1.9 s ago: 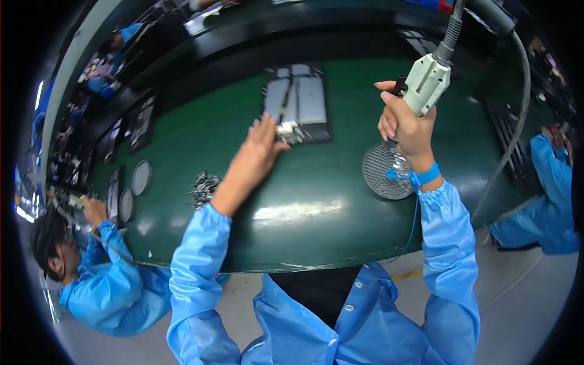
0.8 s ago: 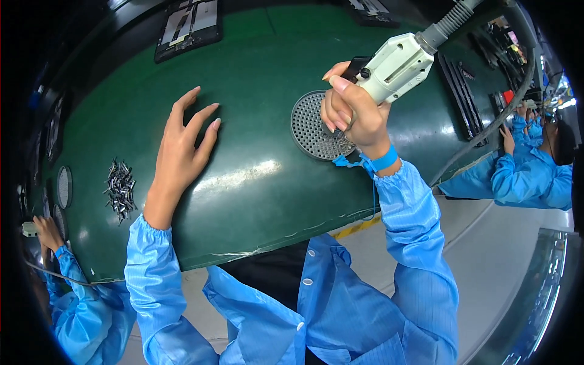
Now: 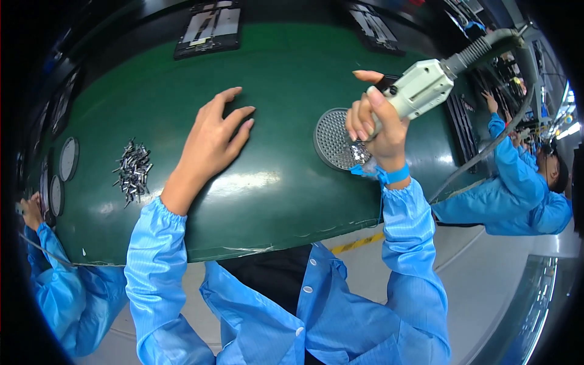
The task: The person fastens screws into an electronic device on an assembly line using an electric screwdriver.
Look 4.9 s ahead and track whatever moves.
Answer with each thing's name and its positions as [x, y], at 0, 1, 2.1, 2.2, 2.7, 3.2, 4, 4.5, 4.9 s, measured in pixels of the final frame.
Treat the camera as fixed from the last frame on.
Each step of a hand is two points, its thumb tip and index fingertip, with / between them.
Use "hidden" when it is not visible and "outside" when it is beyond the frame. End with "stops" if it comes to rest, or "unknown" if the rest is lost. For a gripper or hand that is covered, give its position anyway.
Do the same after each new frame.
white corded electric screwdriver: [418, 90] [459, 90] [423, 88] [419, 88] [411, 88] [402, 101] [409, 98] [432, 92] [439, 89]
open black tablet with silver panels: [374, 27] [374, 27] [374, 27] [374, 27] [374, 27] [342, 24] [293, 45] [301, 188] [301, 188]
left hand: [249, 124]/[251, 108] [251, 127]/[251, 113] [254, 127]/[243, 128] [254, 127]/[243, 130] [249, 106]/[253, 83] [341, 35]/[304, 30] [279, 60]/[270, 59] [231, 215]/[206, 196] [144, 193]/[136, 190]
right hand: [370, 90]/[356, 74] [431, 78]/[421, 64] unknown

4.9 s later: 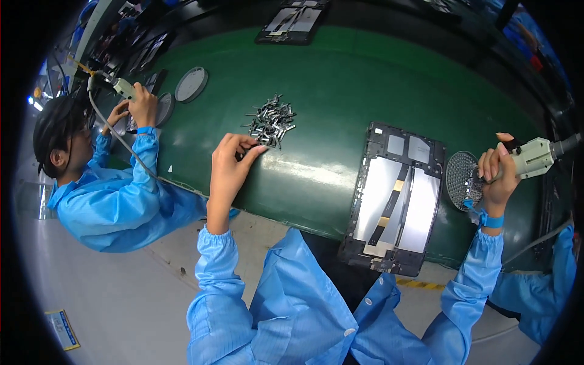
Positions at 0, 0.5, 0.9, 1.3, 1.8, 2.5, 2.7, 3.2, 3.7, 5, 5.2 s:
white corded electric screwdriver: [529, 159] [524, 161] [522, 159] [526, 160] [525, 158] [522, 168] [524, 164] [511, 137] [421, 85] [408, 82] [410, 85]
small metal bracket: [258, 145] [229, 135] [338, 63] [369, 98] [376, 115] [384, 136] [383, 132] [383, 139] [376, 141] stops
left hand: [258, 150]/[252, 145] [230, 141]/[231, 137] [331, 68]/[336, 67] [362, 100]/[363, 97] [370, 118]/[372, 115] [378, 135]/[376, 131] [377, 132]/[376, 126] [379, 137]/[380, 139] [368, 142]/[373, 145] stops
right hand: [503, 147]/[497, 133] [495, 150]/[492, 138] [493, 149]/[490, 137] [497, 150]/[493, 138] [496, 148]/[492, 135] [495, 157]/[491, 145] [497, 154]/[492, 141] [480, 130]/[471, 117] [378, 95]/[367, 88] [383, 84]/[371, 104] [372, 86]/[368, 100]

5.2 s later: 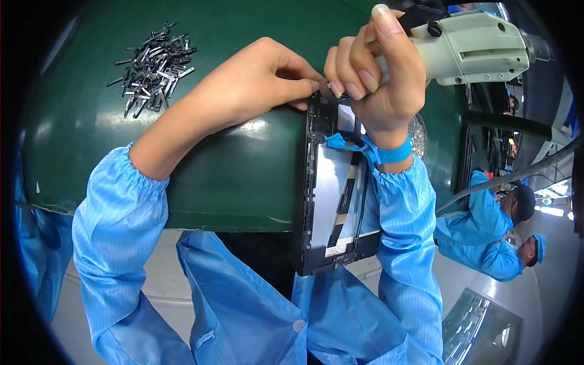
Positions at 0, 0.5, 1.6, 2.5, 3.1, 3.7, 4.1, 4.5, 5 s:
white corded electric screwdriver: [467, 50] [464, 46] [491, 109] [482, 147] [487, 150] [483, 146] [482, 145] [481, 145] [494, 120]
open black tablet with silver panels: [341, 188] [341, 188] [343, 6] outside stops
left hand: [317, 89]/[319, 90] [317, 89]/[319, 91] [331, 58]/[330, 6] [336, 76]/[348, 65] [328, 73]/[332, 66] [330, 75]/[331, 68] [330, 76]/[331, 69] [330, 79]/[332, 71] [339, 77]/[330, 74]
right hand: [387, 14]/[369, 29] [386, 15]/[355, 21] [469, 89]/[466, 80] [457, 129]/[453, 117] [460, 132]/[455, 122] [459, 129]/[453, 117] [456, 128]/[452, 122] [459, 127]/[451, 111] [468, 101]/[459, 89]

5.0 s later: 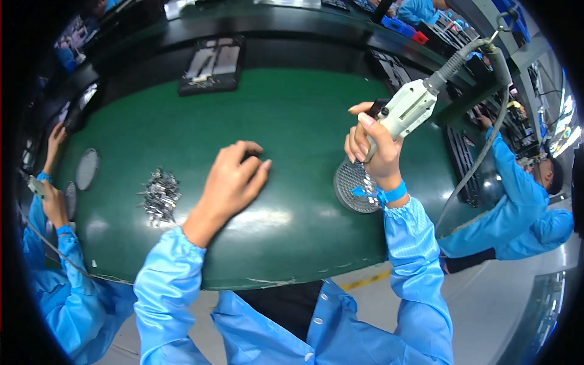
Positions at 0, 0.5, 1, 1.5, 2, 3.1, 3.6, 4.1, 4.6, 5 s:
white corded electric screwdriver: [407, 110] [411, 116] [408, 117] [399, 118] [402, 120] [406, 121] [413, 121] [411, 121] [389, 126] [376, 124]
open black tablet with silver panels: [391, 69] [391, 69] [391, 69] [391, 69] [391, 69] [391, 69] [391, 69] [391, 69] [391, 69] [357, 81]
left hand: [265, 165]/[257, 166] [264, 163]/[247, 181] [250, 159]/[266, 139] [243, 169]/[258, 156] [248, 168]/[262, 160] [255, 159]/[260, 145] [260, 155]/[281, 145] [257, 162]/[281, 145] [318, 70]/[306, 63] [345, 73]/[331, 72]
right hand: [366, 117]/[355, 112] [375, 119]/[368, 111] [369, 124]/[361, 116] [362, 126]/[354, 116] [364, 128]/[356, 117] [367, 129]/[356, 119] [373, 127]/[363, 118] [369, 126]/[360, 117] [356, 135]/[352, 128] [356, 131]/[356, 124]

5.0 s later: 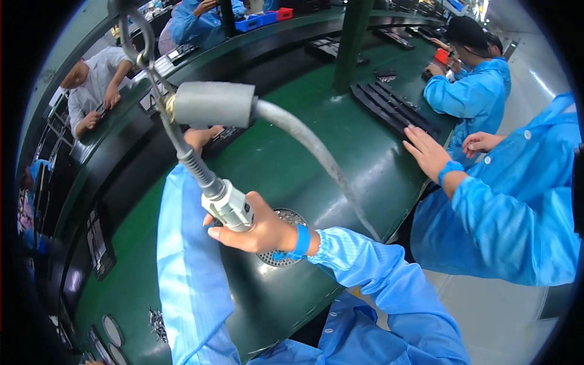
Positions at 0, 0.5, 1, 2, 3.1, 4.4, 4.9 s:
white corded electric screwdriver: [228, 206] [228, 208] [250, 181] [253, 181] [263, 168] [173, 286] [175, 286]
open black tablet with silver panels: [222, 134] [153, 174] [247, 311] [290, 311] stops
small metal bracket: hidden hidden hidden [158, 349] [193, 275] [219, 293] [218, 294]
left hand: [214, 129]/[205, 136] [150, 185]/[150, 187] [255, 346]/[227, 337] [155, 350]/[150, 348] [187, 281]/[186, 271] [215, 297]/[220, 291] [215, 297]/[221, 293]
right hand: [213, 237]/[212, 225] [215, 239]/[212, 233] [230, 204]/[219, 199] [229, 210]/[219, 203] [241, 195]/[228, 189] [174, 287]/[169, 290] [177, 287]/[170, 287]

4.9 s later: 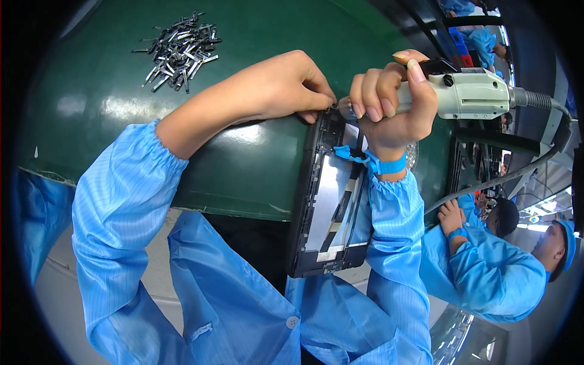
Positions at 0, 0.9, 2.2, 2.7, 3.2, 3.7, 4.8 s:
white corded electric screwdriver: [465, 94] [479, 104] [474, 97] [500, 92] [478, 134] [474, 172] [492, 181]
open black tablet with silver panels: [332, 196] [332, 196] [332, 196] [345, 161] [403, 13] [430, 31] [430, 31]
left hand: [333, 105]/[329, 108] [338, 107]/[337, 107] [330, 116]/[329, 103] [298, 224]/[316, 177] [363, 15]/[367, 1] [364, 80]/[375, 71] [353, 99]/[354, 91]
right hand: [418, 70]/[398, 52] [435, 76]/[406, 46] [415, 63]/[403, 75] [485, 92]/[471, 80] [468, 127]/[468, 123] [455, 153]/[452, 146] [472, 158]/[466, 157]

